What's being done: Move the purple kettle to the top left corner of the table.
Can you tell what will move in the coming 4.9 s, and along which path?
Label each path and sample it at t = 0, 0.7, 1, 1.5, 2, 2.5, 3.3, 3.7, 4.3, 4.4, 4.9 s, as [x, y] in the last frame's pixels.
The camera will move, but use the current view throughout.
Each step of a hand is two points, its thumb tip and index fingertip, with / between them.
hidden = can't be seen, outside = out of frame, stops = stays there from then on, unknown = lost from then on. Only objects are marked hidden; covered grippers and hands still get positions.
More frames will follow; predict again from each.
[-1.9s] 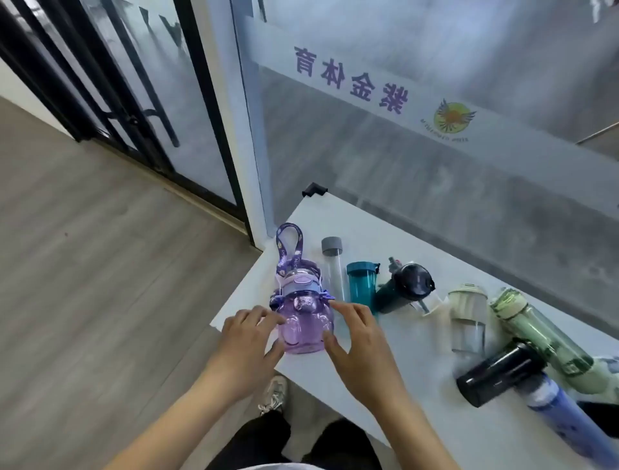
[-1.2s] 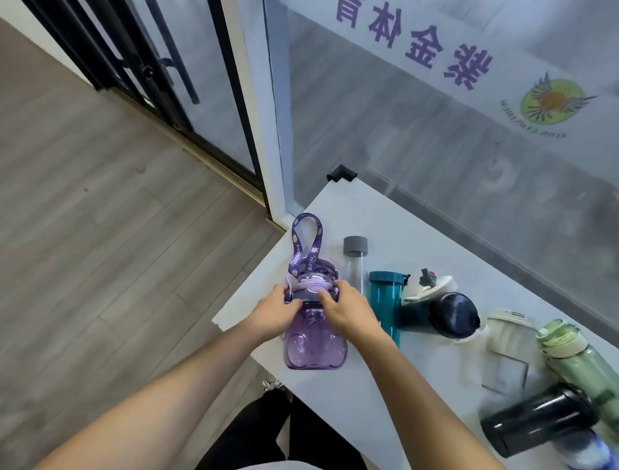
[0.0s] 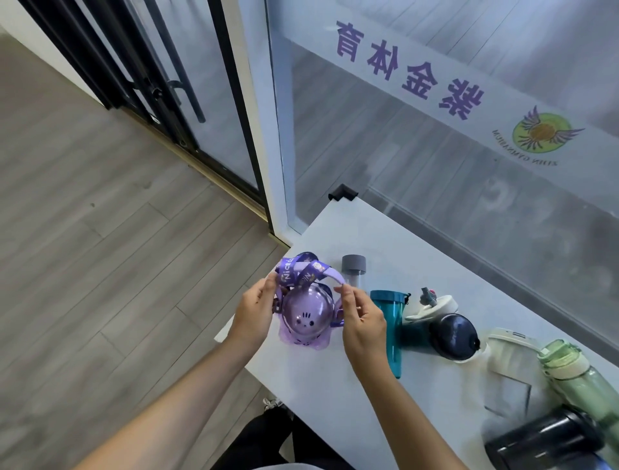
large purple bottle with strap: [307, 310] [306, 314] [303, 281] [331, 235] [355, 216] [362, 210] [369, 207] stops
clear bottle with gray cap: [354, 274] [354, 274] [354, 274] [354, 274] [354, 274] [354, 274] [360, 285] [408, 233] [424, 233] [425, 232] [420, 233]
left hand: [275, 270]/[279, 301] [303, 328]/[286, 302] [300, 286]/[285, 265] [330, 230]/[321, 213] [359, 207]/[347, 192] [366, 201]/[351, 188] [348, 239]/[368, 203] [353, 226]/[377, 190] [363, 221]/[384, 185] stops
right hand: [346, 289]/[334, 293] [334, 316]/[341, 301] [324, 283]/[336, 268] [350, 236]/[365, 230] [371, 220]/[388, 215] [380, 212]/[396, 208] [361, 252]/[374, 261] [402, 231]/[428, 222] [416, 234]/[442, 217] [417, 232]/[442, 215] [413, 234]/[441, 212]

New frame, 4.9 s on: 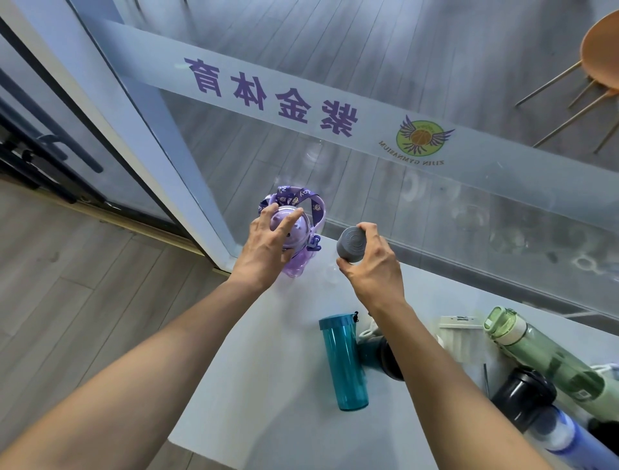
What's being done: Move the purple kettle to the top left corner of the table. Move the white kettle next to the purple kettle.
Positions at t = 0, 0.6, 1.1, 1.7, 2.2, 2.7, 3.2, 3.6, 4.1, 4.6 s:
white-lidded straw bottle: [370, 330] [370, 330] [370, 330] [370, 330] [405, 331] [412, 303] [411, 286] stops
left hand: [288, 253]/[298, 212] [290, 257]/[294, 215] [306, 300]/[306, 276] [377, 403]/[383, 365] [406, 414]/[409, 362] [410, 410]/[409, 362] [406, 413]/[408, 362] [406, 414]/[409, 362] [403, 412]/[410, 361] [389, 401]/[402, 360]
right hand: [339, 258]/[358, 230] [341, 264]/[362, 232] [375, 287]/[389, 260] [441, 381]/[449, 358] [394, 327]/[401, 298] [392, 302]/[406, 271] [400, 302]/[414, 264] [402, 298]/[416, 264] [440, 324]/[452, 286] [399, 387]/[411, 334]

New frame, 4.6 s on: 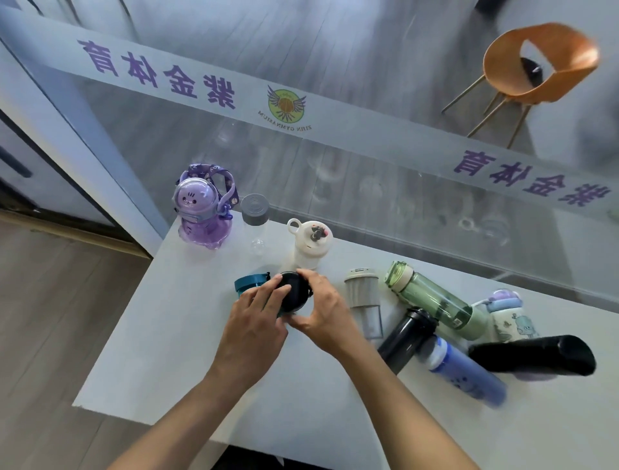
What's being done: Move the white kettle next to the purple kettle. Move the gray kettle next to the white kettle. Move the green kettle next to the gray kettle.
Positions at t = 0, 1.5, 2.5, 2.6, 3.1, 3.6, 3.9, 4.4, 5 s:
clear cup with gray-beige lid: [364, 303] [362, 249] [364, 254] stops
green bottle: [434, 299] [434, 299] [441, 302] [439, 300] [427, 297] [420, 268] [424, 259] [425, 257] [430, 258]
left hand: [276, 326]/[285, 290] [314, 315]/[313, 279] [337, 300]/[336, 274] [357, 300]/[356, 275] [389, 291]/[388, 249] [385, 288]/[382, 250] [384, 288]/[383, 249] [381, 291]/[382, 250] [381, 292]/[381, 250]
right hand: [284, 314]/[297, 272] [348, 261]/[372, 232] [402, 278]/[413, 265] [414, 287]/[421, 275] [399, 291]/[411, 265] [415, 262]/[431, 240] [426, 259]/[447, 231] [424, 264]/[451, 238] [423, 262]/[456, 243]

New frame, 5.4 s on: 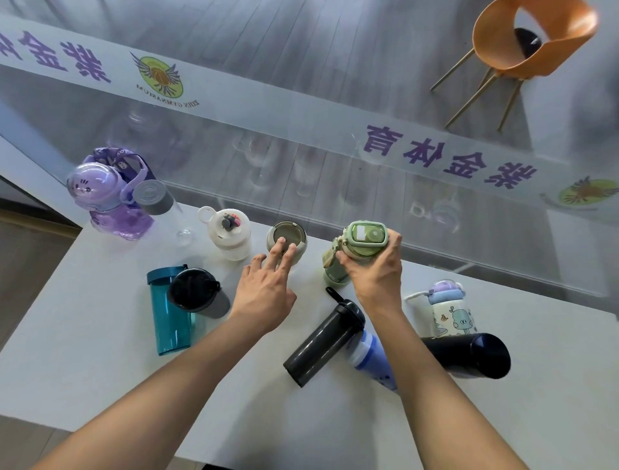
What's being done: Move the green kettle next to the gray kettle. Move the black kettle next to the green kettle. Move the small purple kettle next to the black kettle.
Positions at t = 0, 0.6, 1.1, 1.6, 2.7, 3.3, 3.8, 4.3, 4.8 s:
black thermos: [464, 355] [464, 355] [445, 344] [430, 328] [407, 267] stops
small purple cartoon bottle: [452, 313] [452, 313] [452, 313] [452, 313] [452, 313] [461, 330] [473, 315] [478, 292] [475, 290]
blue bottle with white cap: [373, 360] [373, 360] [373, 360] [373, 360] [373, 360] [373, 360] [373, 360] [395, 370] [398, 377]
left hand: [289, 287]/[292, 243] [318, 305]/[319, 282] [372, 372]/[379, 341] [370, 373]/[370, 339] [366, 370]/[366, 336] [407, 336]/[405, 303] [386, 375]/[385, 342] [381, 385]/[381, 351] [375, 383]/[383, 344]
right hand: [336, 254]/[375, 234] [399, 297]/[420, 274] [474, 365]/[495, 331] [450, 350]/[468, 314] [408, 280]/[433, 238] [443, 312]/[464, 300] [454, 308]/[476, 293] [457, 297]/[490, 277] [453, 294]/[490, 277]

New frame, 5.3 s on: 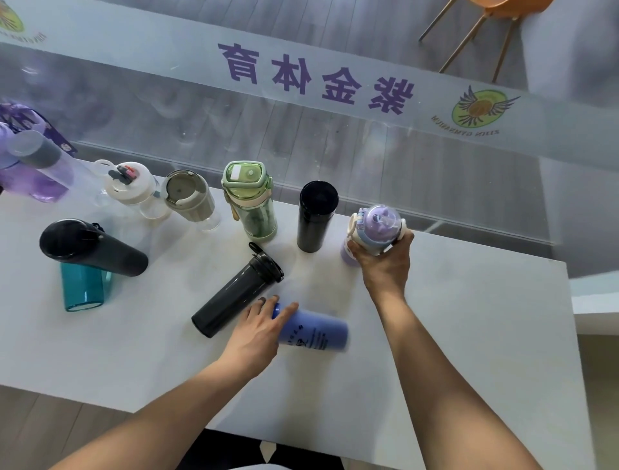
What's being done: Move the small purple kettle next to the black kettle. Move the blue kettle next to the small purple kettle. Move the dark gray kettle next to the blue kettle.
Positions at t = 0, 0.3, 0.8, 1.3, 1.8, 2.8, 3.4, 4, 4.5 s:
blue bottle with white cap: [309, 329] [311, 330] [334, 332] [409, 302] [431, 249] stops
dark gray bottle with loop: [237, 295] [237, 295] [237, 295] [237, 295] [237, 295] [240, 292] [311, 332] [469, 347] [512, 287]
left hand: [272, 335]/[293, 297] [278, 351]/[295, 295] [339, 359]/[347, 296] [335, 334]/[340, 302] [341, 336]/[342, 315] [248, 313]/[247, 271] [297, 360]/[297, 316] [416, 337]/[436, 296] [438, 271]/[459, 230]
right hand: [348, 237]/[390, 225] [346, 302]/[367, 268] [305, 349]/[338, 306] [387, 321]/[423, 296] [413, 262]/[444, 241] [392, 325]/[419, 304] [343, 352]/[369, 320] [451, 349]/[478, 316] [488, 293]/[507, 260]

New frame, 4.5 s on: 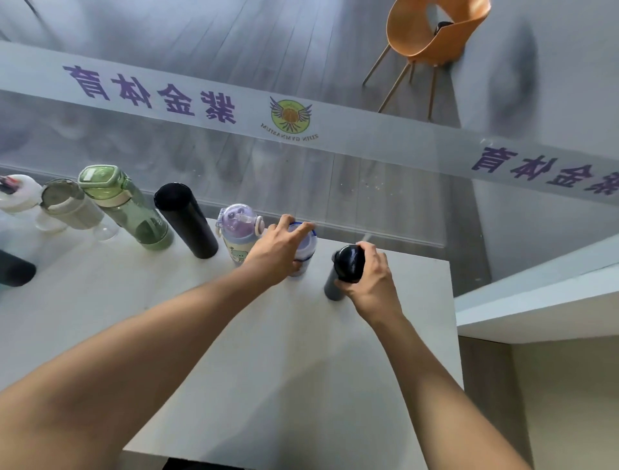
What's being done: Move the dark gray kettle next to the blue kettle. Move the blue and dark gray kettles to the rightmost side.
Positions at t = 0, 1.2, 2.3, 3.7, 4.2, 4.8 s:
dark gray bottle with loop: [344, 270] [347, 257] [352, 265] stops
teal bottle: outside outside outside outside outside [14, 322]
smoky bottle with black lid: [15, 269] [15, 269] [15, 269] [40, 255] [63, 260] [137, 285]
left hand: [296, 264]/[311, 225] [296, 271]/[301, 236] [7, 375]/[3, 344] outside outside outside
right hand: [337, 281]/[354, 250] [340, 265]/[370, 230] [48, 343]/[50, 310] outside outside [6, 314]/[45, 264]

